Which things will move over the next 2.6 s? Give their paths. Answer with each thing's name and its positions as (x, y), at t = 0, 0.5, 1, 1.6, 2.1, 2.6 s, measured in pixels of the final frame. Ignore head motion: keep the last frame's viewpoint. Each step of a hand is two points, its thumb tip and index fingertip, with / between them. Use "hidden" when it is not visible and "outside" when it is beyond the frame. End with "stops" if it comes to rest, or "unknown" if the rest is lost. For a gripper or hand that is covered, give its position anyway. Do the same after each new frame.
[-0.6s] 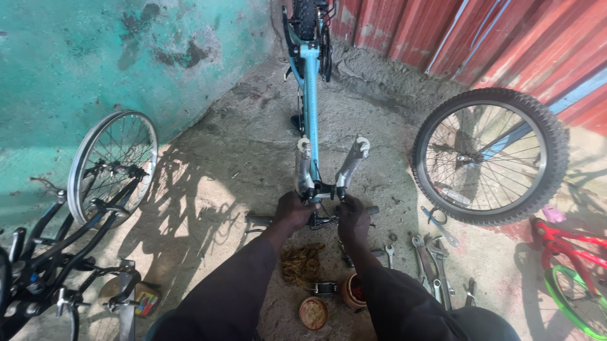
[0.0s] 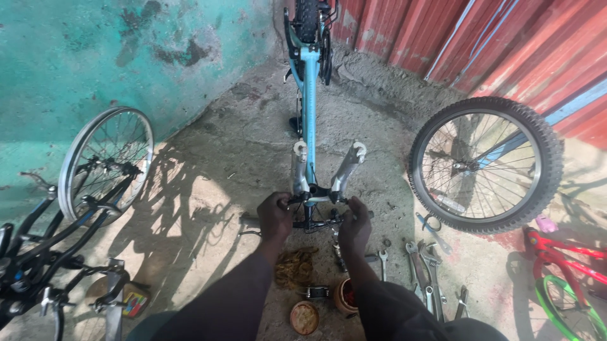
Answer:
black V-brake arm: (290, 201) (300, 206) (294, 204) (290, 205) (306, 211) (295, 200)
black V-brake arm: (343, 200) (335, 206) (342, 205) (344, 205) (335, 209) (345, 199)
left hand: (281, 198)/(287, 195) (295, 218)/(292, 198) (289, 216)/(283, 199) (284, 211)/(288, 197) (301, 218)/(299, 204) (283, 215)/(281, 202)
right hand: (349, 212)/(352, 199) (342, 215)/(338, 201) (344, 211)/(346, 201) (351, 208)/(349, 197) (331, 217)/(337, 199) (345, 222)/(347, 218)

